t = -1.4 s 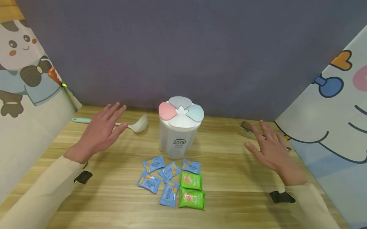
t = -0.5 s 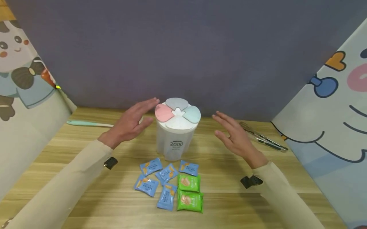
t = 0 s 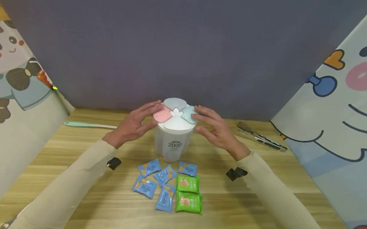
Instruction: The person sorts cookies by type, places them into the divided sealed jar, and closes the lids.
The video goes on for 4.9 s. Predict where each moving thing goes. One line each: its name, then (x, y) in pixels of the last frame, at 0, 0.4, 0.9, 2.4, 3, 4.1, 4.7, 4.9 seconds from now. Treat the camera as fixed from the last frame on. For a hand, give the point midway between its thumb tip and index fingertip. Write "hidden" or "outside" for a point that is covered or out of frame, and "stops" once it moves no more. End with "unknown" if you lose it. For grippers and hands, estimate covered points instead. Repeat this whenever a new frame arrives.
white flip lid of the divided jar: (176, 123) (176, 123) (176, 123) (178, 114) (178, 110) stops
right hand: (196, 123) (192, 125) (191, 126) (191, 116) (192, 111) (193, 112) (198, 113) (203, 117)

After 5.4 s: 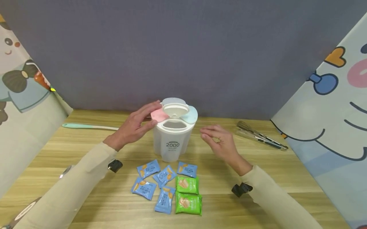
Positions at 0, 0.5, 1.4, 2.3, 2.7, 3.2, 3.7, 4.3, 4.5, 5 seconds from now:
green cookie packet: (187, 185) (187, 185) (187, 185) (187, 185) (188, 185) (188, 186) (190, 186) (196, 186) (198, 184) (208, 181)
right hand: (203, 135) (197, 170) (197, 186) (197, 186) (197, 187) (198, 186) (202, 183) (207, 183) (210, 182) (221, 176)

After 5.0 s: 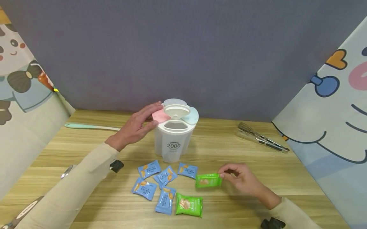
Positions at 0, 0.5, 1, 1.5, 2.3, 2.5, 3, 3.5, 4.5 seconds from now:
green cookie packet: (209, 181) (216, 166) (221, 152) (215, 141) (206, 130) (202, 128) (196, 119) (191, 118) (185, 120)
right hand: (221, 177) (231, 162) (237, 149) (231, 137) (221, 122) (218, 119) (212, 110) (206, 108) (194, 110)

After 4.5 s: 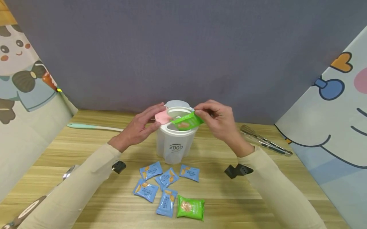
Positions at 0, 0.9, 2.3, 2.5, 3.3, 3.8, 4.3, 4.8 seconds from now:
green cookie packet: (188, 122) (184, 123) (182, 125) (176, 152) stops
right hand: (197, 112) (189, 117) (187, 119) (190, 117) (207, 140) (201, 177) (197, 203) (196, 213)

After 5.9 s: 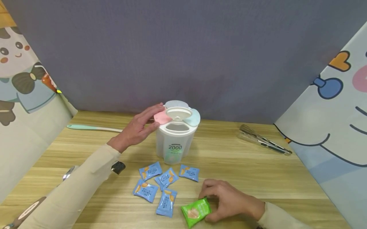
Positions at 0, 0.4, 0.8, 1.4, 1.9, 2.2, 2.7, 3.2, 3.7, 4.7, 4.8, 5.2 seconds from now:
green cookie packet: (196, 212) (207, 200) (216, 184) (224, 151) (215, 131) (207, 125) (197, 122) (191, 120) (190, 120) (187, 121) (187, 121) (184, 123)
right hand: (203, 213) (214, 201) (224, 184) (232, 153) (223, 133) (216, 126) (206, 122) (201, 123) (199, 121) (195, 117) (194, 117) (192, 117)

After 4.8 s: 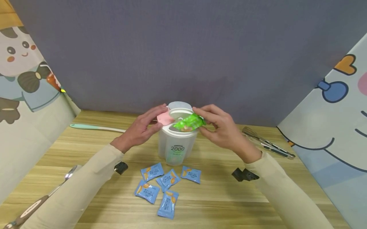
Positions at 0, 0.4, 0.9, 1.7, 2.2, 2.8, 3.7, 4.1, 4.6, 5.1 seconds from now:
white flip lid of the divided jar: (181, 114) (181, 114) (181, 114) (181, 114) (181, 114) (181, 114) (183, 116) (182, 117) (182, 120) (181, 125)
green cookie packet: (190, 122) (187, 124) (185, 123) (186, 124) (178, 147) stops
right hand: (197, 118) (195, 119) (197, 124) (200, 118) (202, 122) (205, 128) (197, 118) (196, 119) (196, 123) (196, 128)

